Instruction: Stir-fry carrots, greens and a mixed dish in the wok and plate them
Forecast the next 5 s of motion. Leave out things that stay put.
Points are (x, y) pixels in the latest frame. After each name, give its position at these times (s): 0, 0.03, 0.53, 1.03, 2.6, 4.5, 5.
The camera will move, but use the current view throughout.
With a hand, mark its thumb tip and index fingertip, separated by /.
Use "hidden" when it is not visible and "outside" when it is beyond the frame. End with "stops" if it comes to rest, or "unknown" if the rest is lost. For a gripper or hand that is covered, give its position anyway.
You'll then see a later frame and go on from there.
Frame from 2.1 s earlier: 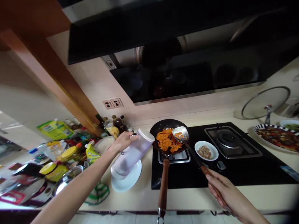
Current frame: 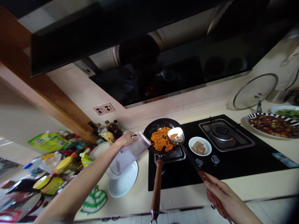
translucent water pitcher with white lid: (130, 154) (130, 154) (127, 154) (126, 154) (116, 150) (83, 171) (83, 171)
metal spatula with wooden handle: (190, 157) (190, 157) (187, 155) (186, 156) hidden (167, 134) (161, 128)
left hand: (142, 138)/(134, 141) (142, 138)/(134, 141) (135, 135)/(126, 139) (135, 138)/(125, 142) (111, 135)/(104, 143) (164, 179)/(162, 179) (164, 178)/(162, 179)
right hand: (203, 179)/(199, 172) (203, 179)/(199, 172) (201, 178)/(198, 172) (196, 177)/(194, 171) unknown

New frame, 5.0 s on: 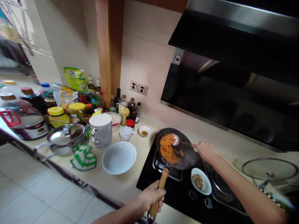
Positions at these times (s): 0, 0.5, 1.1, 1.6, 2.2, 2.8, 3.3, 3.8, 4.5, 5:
metal spatula with wooden handle: (187, 144) (186, 152) (185, 147) (188, 152) (190, 147) (183, 142) (186, 153) (188, 153) (185, 148) (188, 150)
right hand: (203, 148)/(195, 147) (199, 150)/(194, 151) (194, 149)/(191, 150) (200, 155)/(196, 157) (204, 150)/(199, 151) (203, 146)/(193, 145) (204, 152)/(198, 152) (204, 153)/(200, 155) (197, 151)/(192, 152) (202, 154)/(198, 155)

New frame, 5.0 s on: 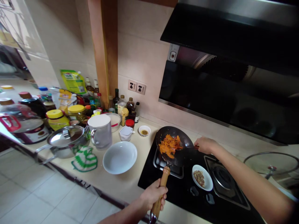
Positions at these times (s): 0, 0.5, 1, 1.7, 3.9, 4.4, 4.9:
metal spatula with wooden handle: (188, 147) (186, 139) (188, 157) (177, 145) (194, 161) (191, 162) (185, 163)
left hand: (169, 188)/(164, 187) (169, 188)/(164, 187) (169, 189)/(164, 186) (169, 189)/(164, 187) (179, 162)/(195, 178) (180, 158)/(194, 176) unknown
right hand: (202, 150)/(198, 152) (202, 144)/(194, 143) (206, 151)/(199, 153) (188, 148)/(187, 152) (201, 190)/(195, 199) (199, 189)/(195, 201) (195, 188)/(191, 199)

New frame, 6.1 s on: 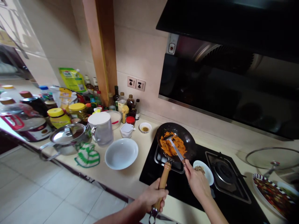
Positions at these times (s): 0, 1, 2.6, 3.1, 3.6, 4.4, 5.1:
metal spatula with wooden handle: (178, 151) (181, 153) (200, 158) (207, 165) (217, 160) (182, 153) (184, 156)
small white bowl for meat: (204, 171) (204, 171) (204, 171) hidden hidden (164, 134) (168, 135)
left hand: (170, 190)/(165, 184) (169, 190)/(164, 184) (207, 198)/(207, 203) unknown
right hand: (187, 166)/(186, 160) (193, 169)/(192, 163) (211, 178)/(207, 173) (228, 197)/(216, 188) (240, 189)/(225, 179) (195, 181)/(191, 168) (199, 181)/(196, 169)

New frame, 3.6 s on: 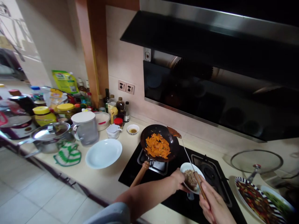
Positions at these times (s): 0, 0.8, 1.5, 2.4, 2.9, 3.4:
metal spatula with wooden handle: (188, 157) (157, 150) (159, 154) (160, 152) (166, 154) (165, 156)
right hand: (201, 182)/(195, 176) (164, 176)/(165, 165) (170, 178)/(169, 166) (172, 178)/(170, 165) (178, 181)/(176, 168) (177, 181)/(173, 168)

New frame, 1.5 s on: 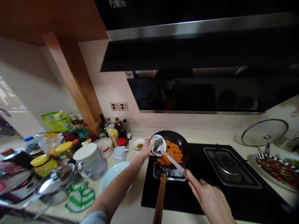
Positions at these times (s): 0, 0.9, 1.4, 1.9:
metal spatula with wooden handle: (173, 161) (172, 159) (179, 159) (178, 161)
right hand: (192, 183)/(186, 171) (194, 181)/(187, 169) (201, 182)/(194, 170) (200, 183)/(191, 171)

